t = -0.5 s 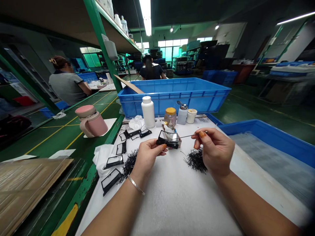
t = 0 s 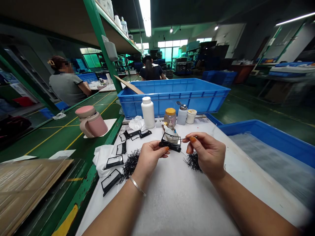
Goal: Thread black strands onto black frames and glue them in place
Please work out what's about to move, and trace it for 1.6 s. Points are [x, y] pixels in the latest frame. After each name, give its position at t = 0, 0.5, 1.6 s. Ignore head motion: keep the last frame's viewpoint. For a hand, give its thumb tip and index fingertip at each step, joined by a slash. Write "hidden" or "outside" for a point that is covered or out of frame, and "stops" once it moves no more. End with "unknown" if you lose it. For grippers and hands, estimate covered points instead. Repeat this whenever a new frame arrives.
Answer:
black plastic frame: [170, 142] [171, 142] [157, 132]
thin glue applicator stick: [184, 139] [187, 136] [175, 127]
left hand: [171, 147]/[170, 147] [171, 147]/[170, 147] [157, 138]/[157, 137]
right hand: [191, 139]/[187, 136] [196, 135]/[192, 133] [179, 127]/[177, 129]

